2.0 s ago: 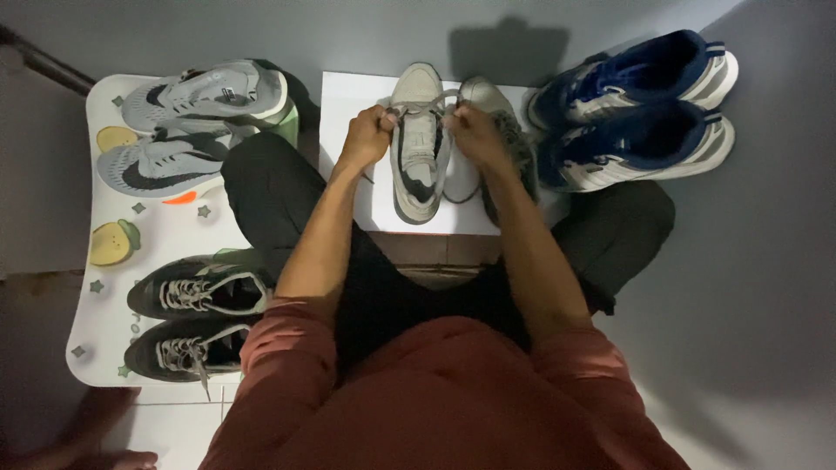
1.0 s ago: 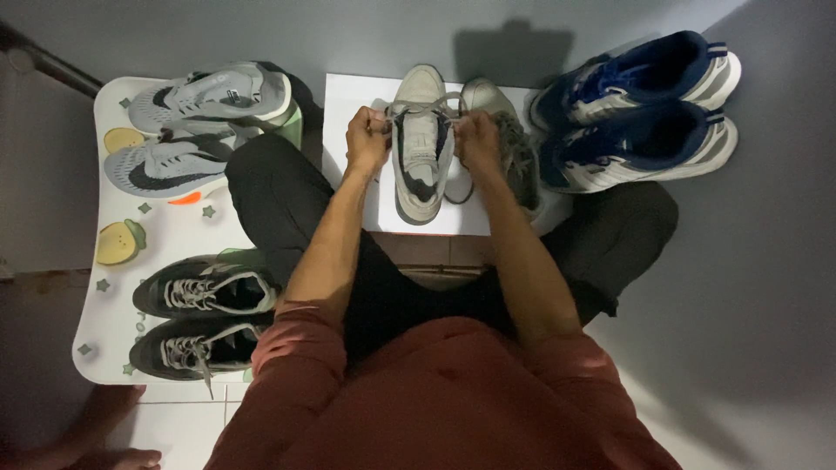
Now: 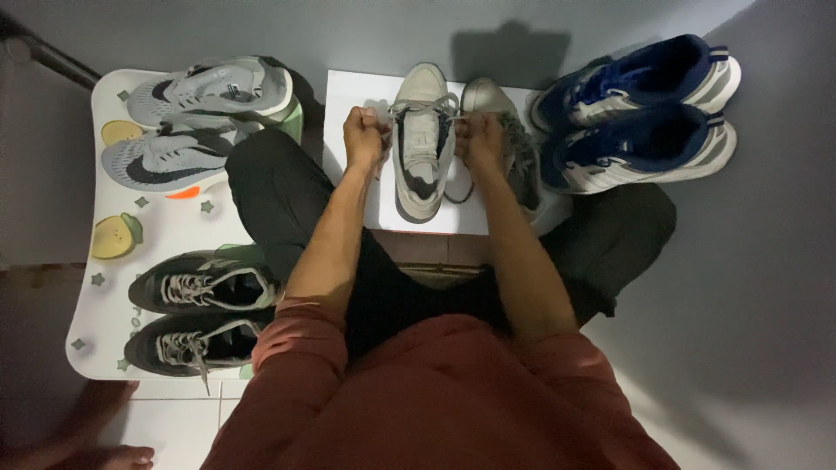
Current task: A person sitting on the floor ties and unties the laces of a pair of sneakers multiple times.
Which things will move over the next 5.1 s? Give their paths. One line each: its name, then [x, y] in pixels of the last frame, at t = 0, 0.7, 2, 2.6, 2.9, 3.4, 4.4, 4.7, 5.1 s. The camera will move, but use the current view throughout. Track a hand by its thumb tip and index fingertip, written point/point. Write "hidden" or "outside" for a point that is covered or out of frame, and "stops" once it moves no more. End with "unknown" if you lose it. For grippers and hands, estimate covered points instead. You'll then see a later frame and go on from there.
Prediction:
left hand: [370, 109]/[379, 119] [360, 108]/[371, 115] [403, 107]/[398, 117] [399, 116]/[397, 128] [393, 119]/[394, 130] [385, 124]/[390, 128] [373, 120]/[382, 121] stops
right hand: [476, 116]/[466, 116] [485, 119]/[472, 120] [452, 111]/[452, 110] [453, 118]/[454, 126] [459, 117]/[452, 127] [468, 120]/[464, 116] [477, 118]/[470, 117] [482, 125]/[473, 123] [484, 123]/[477, 120]

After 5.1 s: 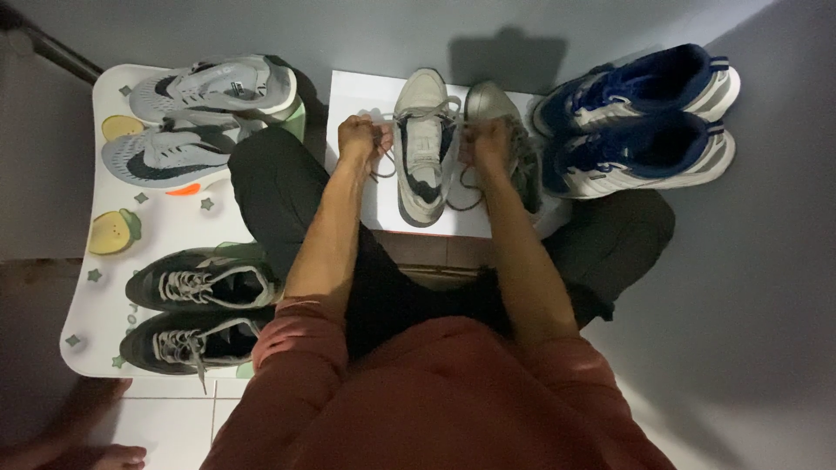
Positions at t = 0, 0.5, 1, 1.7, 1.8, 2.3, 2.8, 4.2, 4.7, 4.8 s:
left hand: [370, 120]/[377, 122] [375, 124]/[374, 126] [410, 122]/[401, 125] [397, 121]/[395, 130] [392, 118]/[393, 127] [385, 123]/[385, 127] [375, 121]/[382, 126] [376, 126]/[368, 116] [396, 121]/[397, 124] [397, 120]/[396, 127]
right hand: [483, 128]/[476, 124] [482, 126]/[485, 120] [440, 123]/[448, 125] [457, 119]/[455, 131] [457, 117]/[457, 130] [462, 121]/[457, 129] [470, 123]/[465, 122] [489, 124]/[473, 124] [452, 111]/[450, 120] [443, 123]/[450, 125]

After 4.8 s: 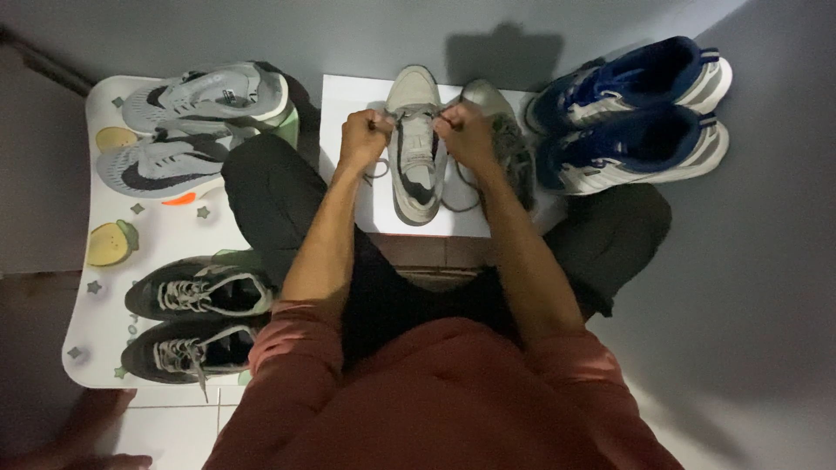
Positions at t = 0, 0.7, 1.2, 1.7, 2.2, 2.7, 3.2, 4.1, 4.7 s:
left hand: [389, 122]/[388, 129] [373, 123]/[378, 127] [370, 124]/[375, 129] [367, 127]/[372, 130] [370, 119]/[374, 127] [364, 116]/[370, 127] [373, 109]/[369, 112] [386, 126]/[387, 126] [367, 123]/[372, 122]
right hand: [435, 124]/[443, 124] [463, 124]/[457, 123] [470, 125]/[466, 124] [474, 123]/[465, 125] [467, 119]/[456, 121] [486, 116]/[467, 118] [469, 108]/[464, 108] [447, 125]/[449, 131] [462, 115]/[457, 119]

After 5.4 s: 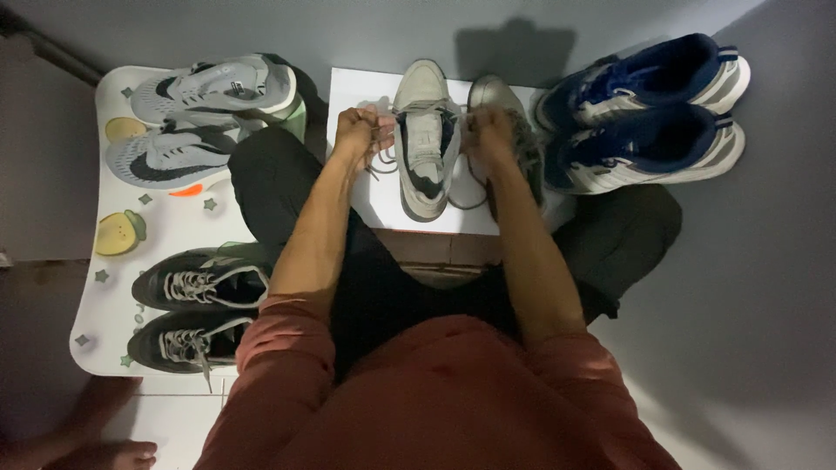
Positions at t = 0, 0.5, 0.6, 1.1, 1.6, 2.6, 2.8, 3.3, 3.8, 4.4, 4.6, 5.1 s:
left hand: [373, 109]/[378, 116] [370, 104]/[375, 114] [369, 105]/[375, 115] [373, 107]/[377, 114] [404, 115]/[399, 117] [385, 124]/[386, 124] [391, 119]/[393, 112] [436, 102]/[434, 121] [419, 105]/[433, 101] [368, 98]/[377, 86] [366, 111]/[376, 94] [423, 127]/[430, 123]
right hand: [482, 114]/[475, 114] [486, 111]/[478, 112] [482, 111]/[478, 111] [496, 112]/[486, 112] [449, 113]/[455, 119] [480, 112]/[478, 120] [488, 103]/[482, 99] [427, 118]/[439, 108] [450, 112]/[451, 102] [518, 111]/[512, 107] [480, 108]/[487, 111] [440, 117]/[440, 122]

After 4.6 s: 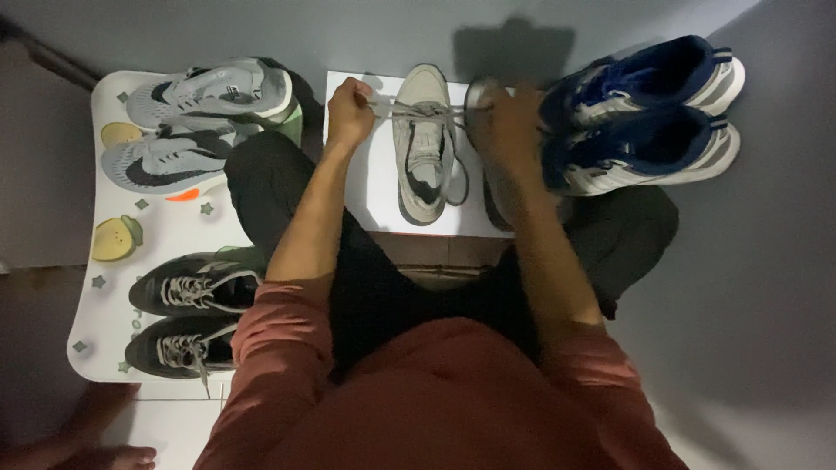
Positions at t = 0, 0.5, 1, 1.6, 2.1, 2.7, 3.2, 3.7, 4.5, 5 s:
left hand: [361, 112]/[370, 95] [417, 127]/[424, 123] [366, 88]/[371, 91] [355, 115]/[348, 103] [423, 104]/[441, 101] [430, 122]/[443, 112] [447, 135]/[430, 142] [435, 135]/[436, 131] [434, 136]/[438, 129] [438, 145]/[434, 130]
right hand: [473, 107]/[480, 111] [434, 116]/[433, 121] [454, 124]/[465, 133] [470, 128]/[485, 137] [441, 116]/[450, 127] [428, 118]/[434, 115] [455, 120]/[457, 125] [443, 124]/[453, 133] [442, 127]/[453, 138] [433, 143]/[430, 122]

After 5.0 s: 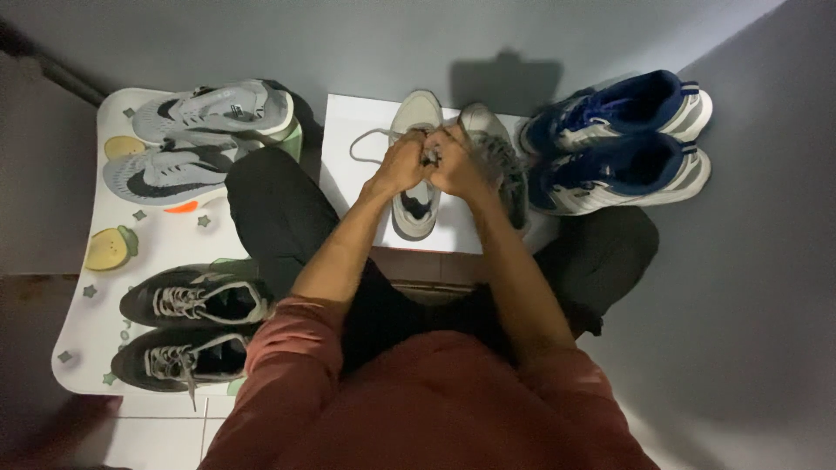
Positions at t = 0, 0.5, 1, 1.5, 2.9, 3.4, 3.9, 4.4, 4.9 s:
left hand: [433, 164]/[429, 150] [410, 140]/[412, 140] [433, 165]/[425, 132] [394, 150]/[401, 147] [413, 169]/[409, 139] [423, 164]/[422, 154] [406, 129]/[410, 149] [417, 149]/[413, 159] [419, 153]/[420, 143]
right hand: [428, 162]/[425, 142] [425, 147]/[428, 141] [406, 138]/[401, 141] [398, 151]/[422, 164] [421, 162]/[413, 149] [442, 140]/[442, 136] [431, 159]/[433, 160] [436, 121]/[443, 141] [401, 135]/[394, 129]

